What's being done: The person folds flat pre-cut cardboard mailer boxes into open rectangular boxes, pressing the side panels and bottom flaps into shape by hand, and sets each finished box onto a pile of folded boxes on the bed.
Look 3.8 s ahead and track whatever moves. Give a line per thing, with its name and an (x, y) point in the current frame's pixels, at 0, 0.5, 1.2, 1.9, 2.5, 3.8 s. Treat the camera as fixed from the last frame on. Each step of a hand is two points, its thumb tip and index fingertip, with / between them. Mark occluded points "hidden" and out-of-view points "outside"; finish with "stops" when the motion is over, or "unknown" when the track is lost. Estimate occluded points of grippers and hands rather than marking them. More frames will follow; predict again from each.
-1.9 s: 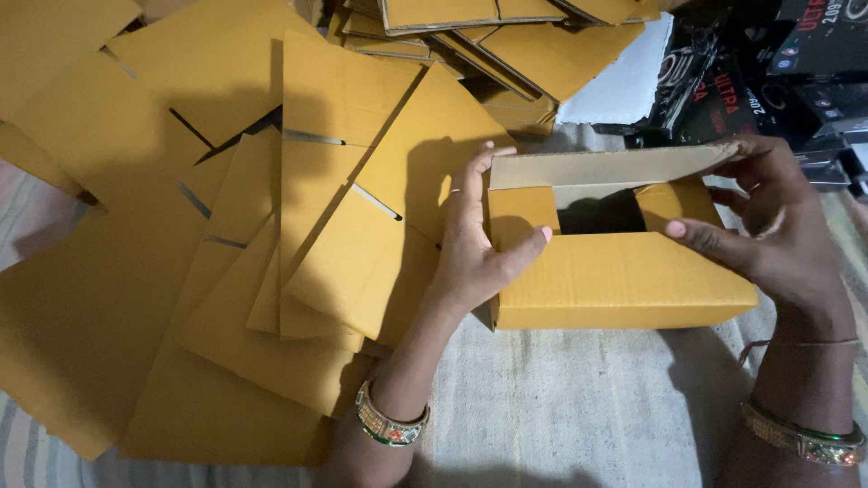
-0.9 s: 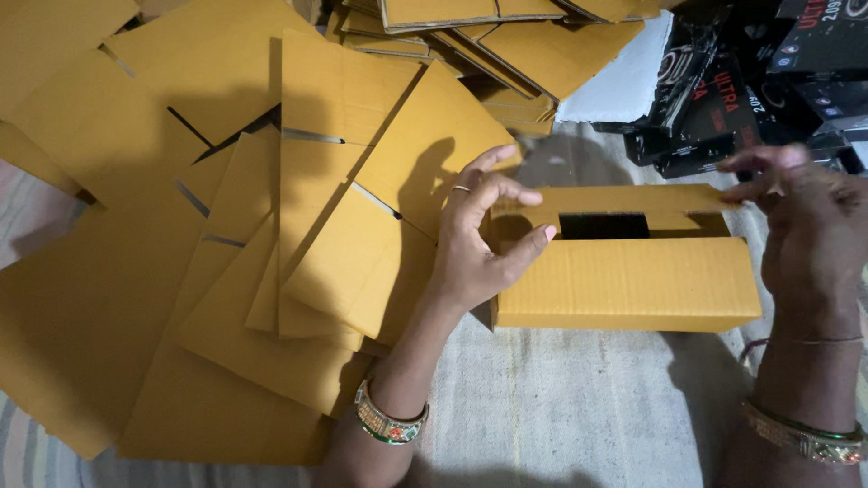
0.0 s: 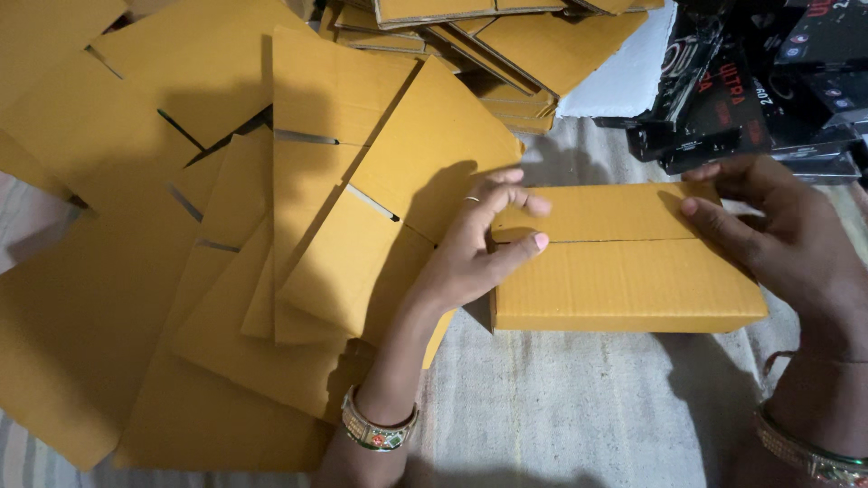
yellow cardboard mailer box: (624, 253) (621, 259) (612, 270) (614, 267) (612, 265) (625, 265)
left hand: (546, 244)/(541, 214) (532, 248)/(532, 186) (531, 257)/(530, 197) (530, 249)/(525, 211) (512, 254)/(508, 212) (536, 256)/(559, 243)
right hand: (690, 204)/(702, 182) (691, 206)/(692, 175) (671, 259)/(677, 200) (659, 247)/(657, 191) (683, 243)/(683, 191) (665, 256)/(704, 175)

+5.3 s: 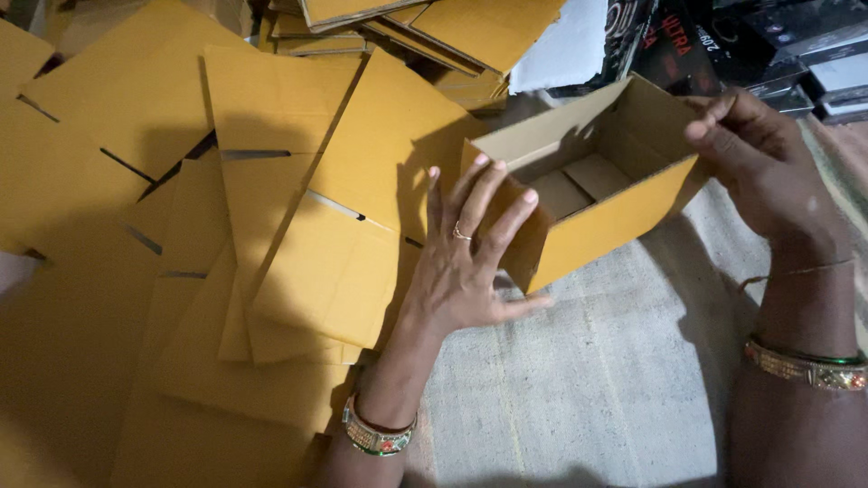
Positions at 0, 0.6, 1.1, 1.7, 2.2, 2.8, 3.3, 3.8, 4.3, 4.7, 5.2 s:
yellow cardboard mailer box: (590, 183) (587, 201) (580, 200) (581, 203) (577, 205) (585, 206) (580, 207) (581, 206) (597, 203) (583, 178) (560, 192)
left hand: (553, 302)/(521, 203) (536, 243)/(504, 164) (555, 250)/(557, 230) (533, 233)/(515, 264) (523, 238)/(457, 170) (527, 241)/(496, 216) (527, 243)/(510, 227) (522, 245)/(518, 230) (528, 249)/(492, 233) (518, 218)/(472, 189) (511, 225)/(463, 172)
right hand: (698, 137)/(701, 143) (681, 176)/(658, 136) (680, 167)/(647, 153) (686, 141)/(666, 163) (656, 166)/(662, 93) (667, 133)/(653, 131) (653, 126)/(668, 131) (637, 143)/(666, 161) (658, 137)/(660, 142) (681, 111)/(673, 59) (664, 119)/(634, 85)

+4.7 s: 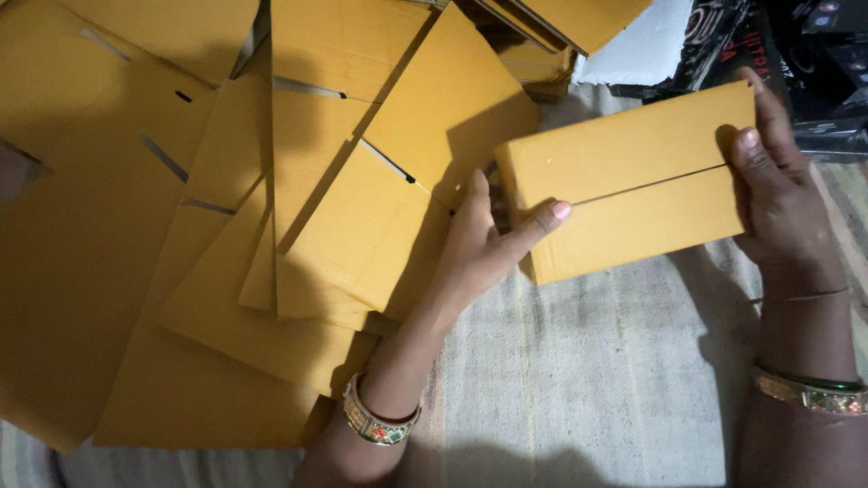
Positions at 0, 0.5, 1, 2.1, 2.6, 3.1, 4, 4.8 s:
yellow cardboard mailer box: (628, 183) (606, 193) (605, 195) (577, 187) (553, 199) (554, 200) (571, 190) (604, 205)
left hand: (560, 212)/(507, 175) (556, 217)/(506, 155) (574, 243)/(472, 141) (603, 273)/(568, 135) (634, 240)/(656, 105) (636, 240)/(656, 110) (579, 260)/(540, 129) (571, 230)/(508, 157)
right hand: (744, 133)/(745, 78) (733, 137)/(701, 97) (731, 120)/(679, 112) (704, 114)/(657, 113) (674, 117)/(644, 107) (678, 116)/(642, 107) (674, 117)/(640, 116) (726, 113)/(674, 110)

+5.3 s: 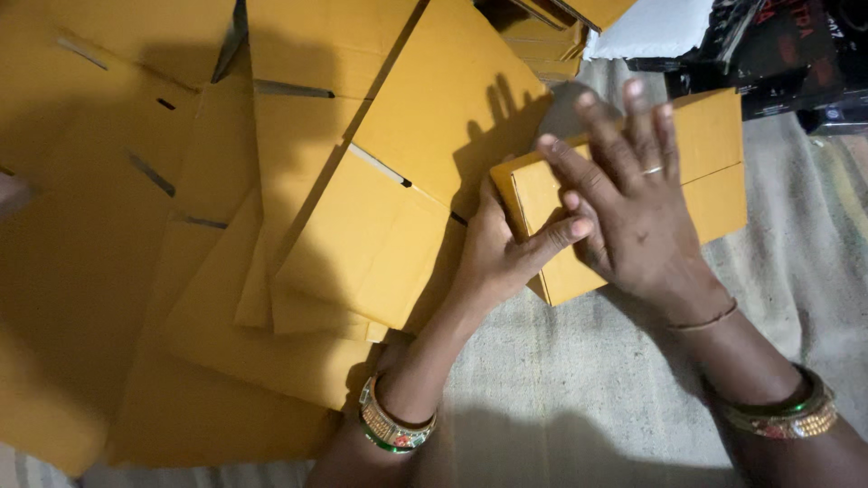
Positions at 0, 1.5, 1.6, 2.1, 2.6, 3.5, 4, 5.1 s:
yellow cardboard mailer box: (621, 194) (613, 187) (614, 188) (600, 204) (602, 192) (654, 200) (634, 207) (580, 187)
left hand: (585, 227)/(540, 166) (567, 208)/(528, 157) (565, 208)/(525, 156) (569, 214)/(523, 167) (567, 211)/(518, 169) (595, 251)/(546, 168) (604, 250)/(544, 190) (657, 232)/(701, 82)
right hand: (570, 195)/(548, 134) (553, 184)/(532, 142) (551, 187)/(532, 141) (648, 125)/(631, 93) (709, 98)/(707, 67) (581, 186)/(559, 174) (783, 91)/(713, 104) (733, 60)/(670, 63)

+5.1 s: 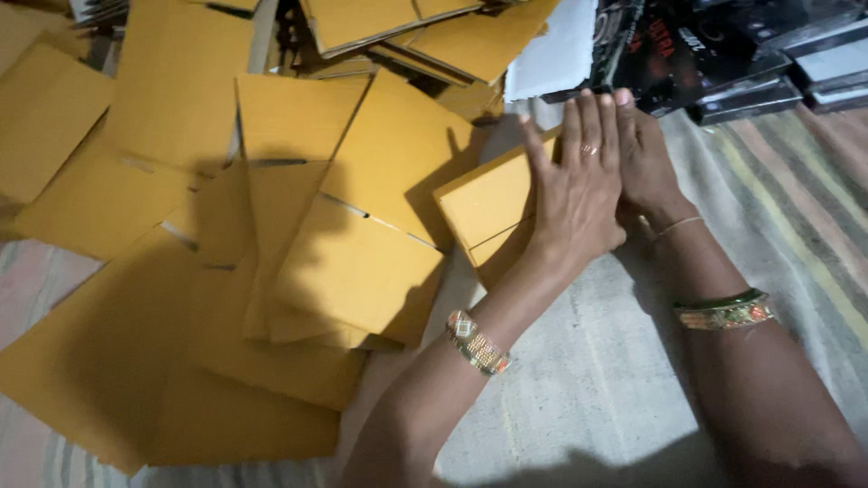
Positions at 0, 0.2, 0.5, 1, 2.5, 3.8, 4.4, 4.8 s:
yellow cardboard mailer box: (529, 201) (528, 198) (517, 200) (537, 194) (630, 234) (544, 189) (544, 194) (530, 190)
left hand: (610, 229)/(601, 101) (612, 211)/(600, 94) (608, 237)/(563, 116) (559, 254)/(493, 152) (565, 277)/(558, 236) (515, 215)/(497, 189) (527, 229)/(494, 194) (618, 254)/(558, 124)
right hand: (610, 81)/(575, 91) (606, 83)/(575, 92) (599, 90)/(568, 112) (610, 90)/(575, 119) (607, 222)/(607, 219) (504, 212)/(480, 170) (618, 106)/(584, 94) (597, 98)/(565, 99)

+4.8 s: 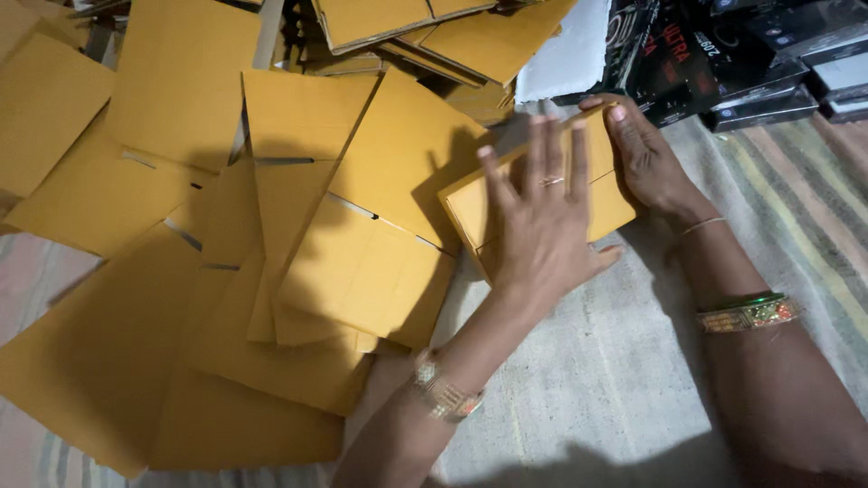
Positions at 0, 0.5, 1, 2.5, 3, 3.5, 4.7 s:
yellow cardboard mailer box: (377, 213) (377, 213) (377, 213) (377, 213) (384, 215) (454, 260) (591, 177)
left hand: (627, 260)/(570, 128) (620, 228)/(571, 108) (564, 254)/(512, 145) (135, 314)/(47, 270) (378, 223)/(313, 182) (403, 299)/(385, 266) (414, 194)/(414, 137)
right hand: (610, 102)/(576, 102) (594, 109)/(564, 109) (601, 112)/(574, 116) (708, 78)/(647, 68) (655, 95)/(628, 89) (627, 142)/(602, 120) (795, 126)/(721, 94)

